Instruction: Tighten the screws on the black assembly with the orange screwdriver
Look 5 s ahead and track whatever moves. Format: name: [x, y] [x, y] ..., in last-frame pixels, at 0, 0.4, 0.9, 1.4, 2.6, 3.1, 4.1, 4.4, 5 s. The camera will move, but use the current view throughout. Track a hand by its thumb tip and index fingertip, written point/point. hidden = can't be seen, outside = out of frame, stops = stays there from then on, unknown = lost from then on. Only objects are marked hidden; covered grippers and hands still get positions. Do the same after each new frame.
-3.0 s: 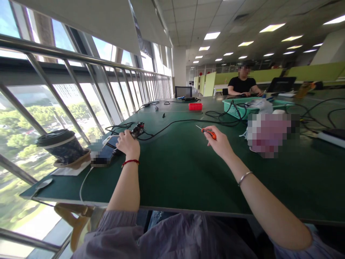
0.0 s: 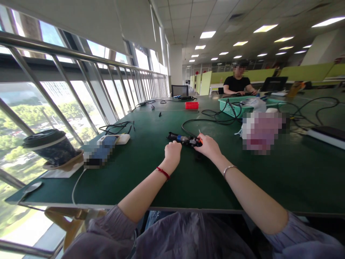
orange screwdriver: [201, 139] [199, 142] [197, 143] [196, 143] [197, 143] [197, 143] [207, 130] stops
left hand: [175, 148]/[179, 150] [179, 142]/[183, 140] [182, 142]/[186, 140] [176, 145]/[181, 145] [177, 149]/[181, 150] [186, 145]/[189, 145] [182, 147]/[184, 136] [182, 147]/[183, 137] [185, 147]/[182, 140]
right hand: [196, 147]/[197, 140] [196, 144]/[194, 141] [194, 146]/[192, 143] [194, 147]/[192, 143] [194, 147]/[192, 143] [194, 147]/[192, 143] [208, 127]/[209, 128] [206, 129]/[209, 132] [205, 129]/[209, 132]

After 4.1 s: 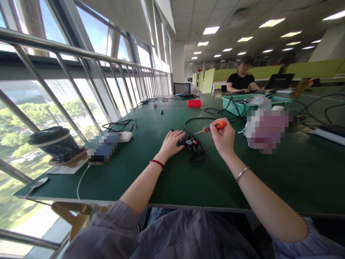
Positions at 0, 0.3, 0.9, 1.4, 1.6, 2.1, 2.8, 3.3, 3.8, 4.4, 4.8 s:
orange screwdriver: [211, 128] [210, 130] [210, 131] [211, 134] [210, 133] [208, 133] [207, 131] [206, 131] [206, 131] [206, 132] [210, 136]
right hand: [211, 125]/[212, 126] [209, 126]/[213, 130] [208, 127]/[212, 130] [208, 126]/[209, 131] [210, 130]/[211, 125] [207, 130]/[210, 124] [207, 131]/[208, 124] [205, 131]/[207, 125] [205, 132]/[207, 125] [204, 131]/[205, 126] [208, 128]/[210, 135]

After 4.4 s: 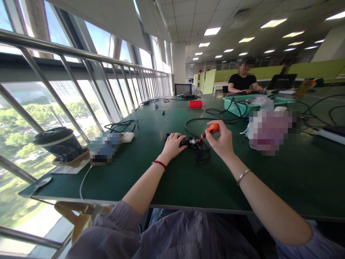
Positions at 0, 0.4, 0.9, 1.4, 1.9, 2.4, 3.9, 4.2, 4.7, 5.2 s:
right hand: [206, 132]/[207, 127] [210, 129]/[212, 136] [205, 130]/[208, 135] [205, 132]/[208, 125] [206, 131]/[209, 123] [206, 132]/[209, 123] [204, 131]/[207, 127] [204, 132]/[207, 125] stops

